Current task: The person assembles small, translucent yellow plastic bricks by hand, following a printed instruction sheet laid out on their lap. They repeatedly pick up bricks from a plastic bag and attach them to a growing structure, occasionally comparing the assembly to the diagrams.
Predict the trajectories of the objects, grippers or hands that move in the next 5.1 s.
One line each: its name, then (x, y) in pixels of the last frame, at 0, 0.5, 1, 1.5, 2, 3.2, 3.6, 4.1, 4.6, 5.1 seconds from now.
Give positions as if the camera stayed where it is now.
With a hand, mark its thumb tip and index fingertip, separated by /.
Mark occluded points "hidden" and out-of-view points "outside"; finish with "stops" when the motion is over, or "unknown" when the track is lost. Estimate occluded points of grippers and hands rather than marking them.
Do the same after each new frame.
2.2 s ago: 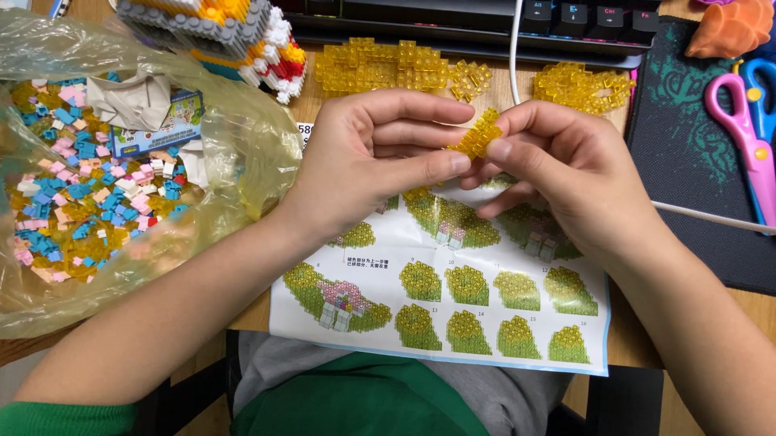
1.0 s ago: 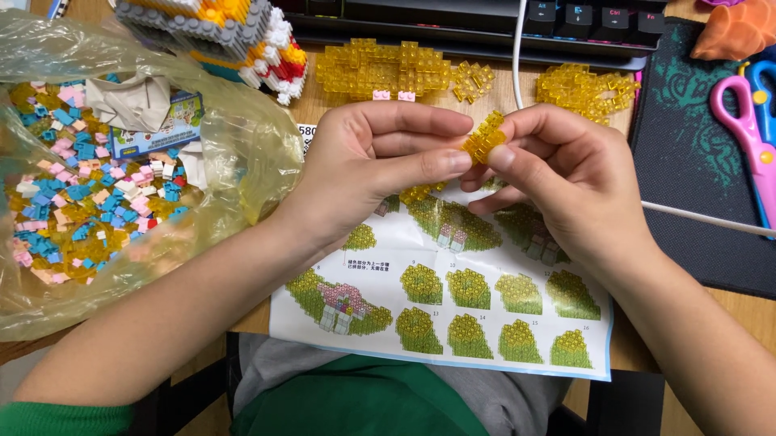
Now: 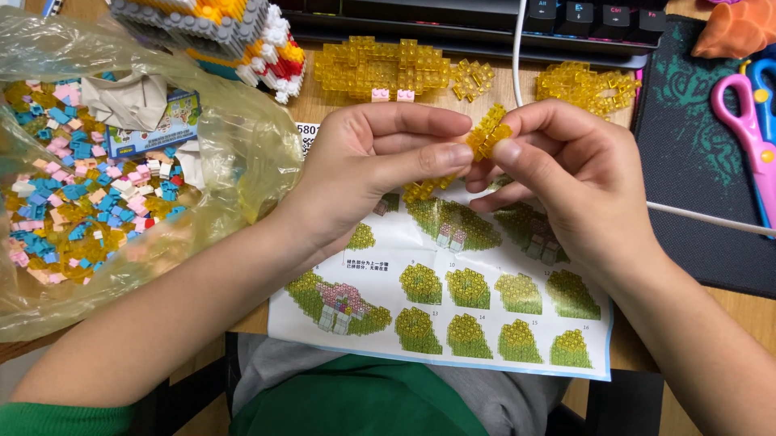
translucent yellow brick strip assembly: (466, 153) (461, 157) (458, 158) (458, 159) (458, 160) (471, 149) (475, 152) (471, 161) (488, 179) (460, 186)
left hand: (461, 162)/(464, 129) (461, 161)/(464, 132) (458, 160)/(466, 132) (461, 162)/(467, 137) (459, 163)/(465, 138) (459, 166)/(478, 123) (465, 157)/(480, 131) (466, 156)/(470, 115) (473, 176)/(467, 144) (457, 201)/(454, 176)
right hand: (499, 148)/(498, 141) (500, 148)/(491, 140) (502, 147)/(493, 148) (500, 148)/(488, 153) (498, 148)/(490, 149) (479, 170)/(484, 155) (475, 176)/(484, 157) (497, 153)/(505, 136) (500, 164)/(490, 147) (470, 195)/(465, 180)

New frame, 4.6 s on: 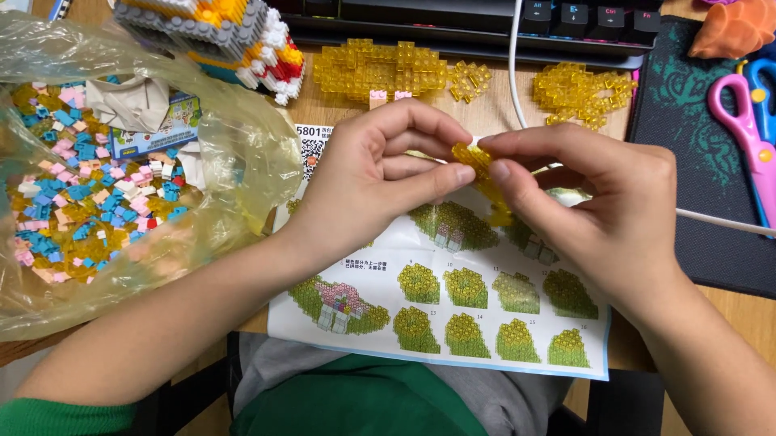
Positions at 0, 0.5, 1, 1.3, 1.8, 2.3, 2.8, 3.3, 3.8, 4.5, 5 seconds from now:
translucent yellow brick strip assembly: (485, 179) (458, 187) (459, 183) (457, 183) (473, 190) (473, 192) (488, 197) (483, 193) (473, 193) (505, 210) (499, 202)
left hand: (470, 176)/(464, 145) (456, 201)/(453, 177) (452, 195)/(441, 187) (450, 194)/(437, 190) (453, 193)/(443, 180) (439, 164)/(439, 183) (452, 193)/(451, 178) (457, 189)/(454, 175) (453, 190)/(453, 179) (468, 276)/(489, 193) (444, 231)/(491, 193)
right hand: (496, 165)/(487, 149) (468, 195)/(463, 180) (465, 192)/(466, 176) (472, 190)/(473, 185) (480, 184)/(471, 176) (479, 185)/(483, 191) (502, 230)/(495, 184) (502, 213)/(489, 201) (492, 208)/(483, 205) (560, 136)/(534, 134) (520, 226)/(518, 195)

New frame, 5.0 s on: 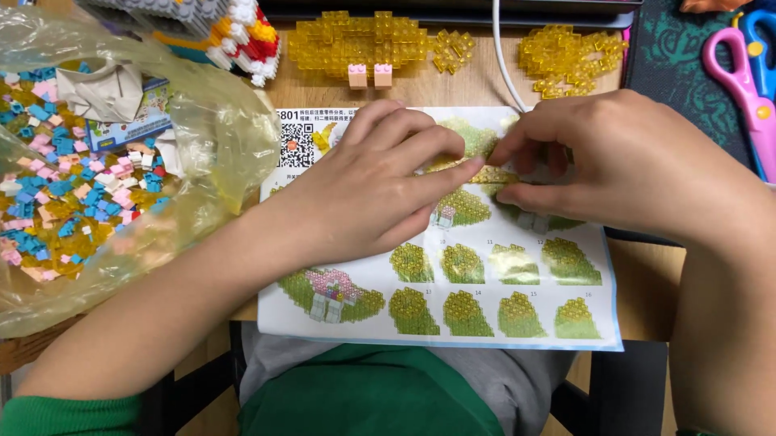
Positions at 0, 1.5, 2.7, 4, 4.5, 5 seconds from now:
translucent yellow brick strip assembly: (487, 174) (474, 172) (493, 174) (491, 174) (488, 168) (455, 184)
left hand: (432, 207)/(477, 165) (442, 173)/(433, 147) (445, 215)/(451, 116) (443, 216)/(459, 119) (442, 218)/(455, 117) (443, 234)/(456, 92)
right hand: (510, 198)/(507, 166) (515, 194)/(518, 177) (540, 200)/(538, 175) (539, 194)/(527, 174) (534, 188)/(529, 169) (509, 202)/(510, 183)

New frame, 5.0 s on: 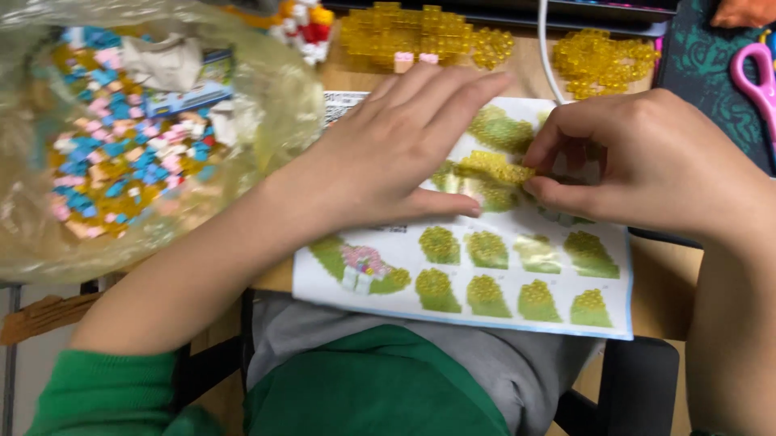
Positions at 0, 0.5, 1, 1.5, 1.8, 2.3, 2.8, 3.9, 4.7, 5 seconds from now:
translucent yellow brick strip assembly: (491, 170) (451, 179) (451, 179) (451, 179) (451, 179) (451, 179) (451, 179) (471, 166) (473, 156) (470, 160)
small translucent yellow brick: hidden hidden hidden hidden hidden hidden (93, 162) (435, 147) (423, 145) (426, 147)
left hand: (476, 217)/(504, 81) (1, 244)/outside (13, 196)/(32, 182) (163, 183)/(159, 165) (141, 171)/(149, 162) (146, 166)/(137, 163) (2, 160)/outside (429, 156)/(442, 140) (412, 147)/(428, 137) (416, 147)/(426, 141)
right hand: (539, 192)/(541, 175) (506, 81)/(511, 77) (171, 261)/(137, 212) (159, 272)/(137, 239) (168, 156)/(172, 143) (202, 145)/(220, 137) (154, 161)/(162, 141) (456, 190)/(459, 144) (465, 168)/(460, 144) (456, 165)/(455, 148)

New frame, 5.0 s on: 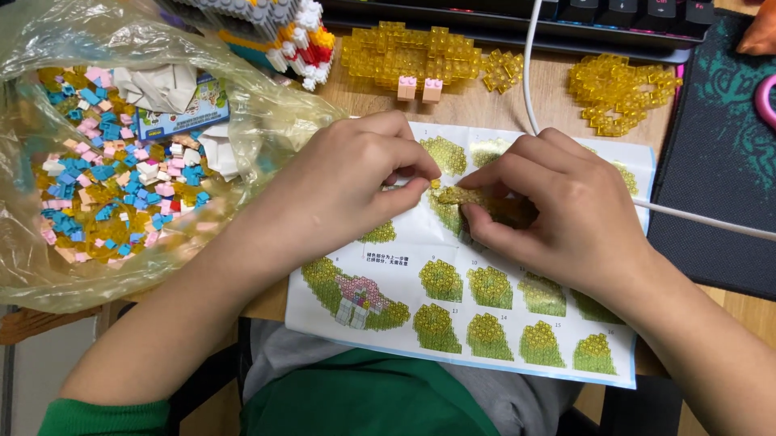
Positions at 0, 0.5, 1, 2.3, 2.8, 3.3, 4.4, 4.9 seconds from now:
translucent yellow brick strip assembly: (483, 201) (475, 200) (479, 202) (488, 208) (489, 207) (489, 209) (489, 210) (500, 214)
small translucent yellow brick: (435, 184) (445, 187) (448, 192) (449, 194) (450, 195) (450, 194) hidden hidden
left hand: (425, 184)/(435, 176) (439, 189)/(446, 175) (441, 194)/(443, 181) (435, 190)/(436, 191) (438, 193)/(438, 191) (437, 190)/(435, 192) (441, 189)/(413, 197) (408, 197)/(422, 195)
right hand: (467, 205)/(467, 186) (464, 204)/(467, 188) (466, 204)/(466, 188) (468, 207)/(471, 191) (467, 207)/(471, 191) (468, 208)/(470, 190) (468, 207)/(471, 191) (469, 209)/(478, 198)

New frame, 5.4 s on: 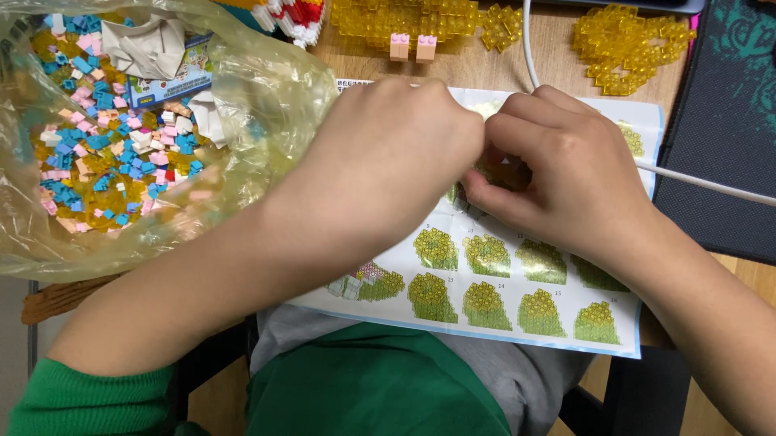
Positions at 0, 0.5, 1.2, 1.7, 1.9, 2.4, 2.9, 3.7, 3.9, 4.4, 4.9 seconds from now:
translucent yellow brick strip assembly: (500, 171) (484, 166) (486, 164) (547, 92) (528, 91) (502, 138) (494, 133) (489, 149) (492, 149) (483, 150) (519, 108)
left hand: (421, 153)/(438, 152) (429, 161)/(423, 177) (425, 148)/(436, 165) (555, 80)/(576, 13) (553, 58)/outside (533, 101)/(544, 26) (528, 100)/(532, 33) (521, 110)/(531, 49) (523, 109)/(528, 48) (519, 113)/(528, 54) (519, 113)/(486, 60)
right hand: (468, 174)/(507, 171) (461, 172)/(462, 155) (463, 174)/(463, 155) (536, 83)/(580, 65) (545, 81)/(570, 75) (549, 110)/(549, 92) (554, 104)/(550, 90) (538, 123)/(537, 110) (545, 119)/(545, 110) (535, 128)/(534, 117) (530, 132)/(547, 116)

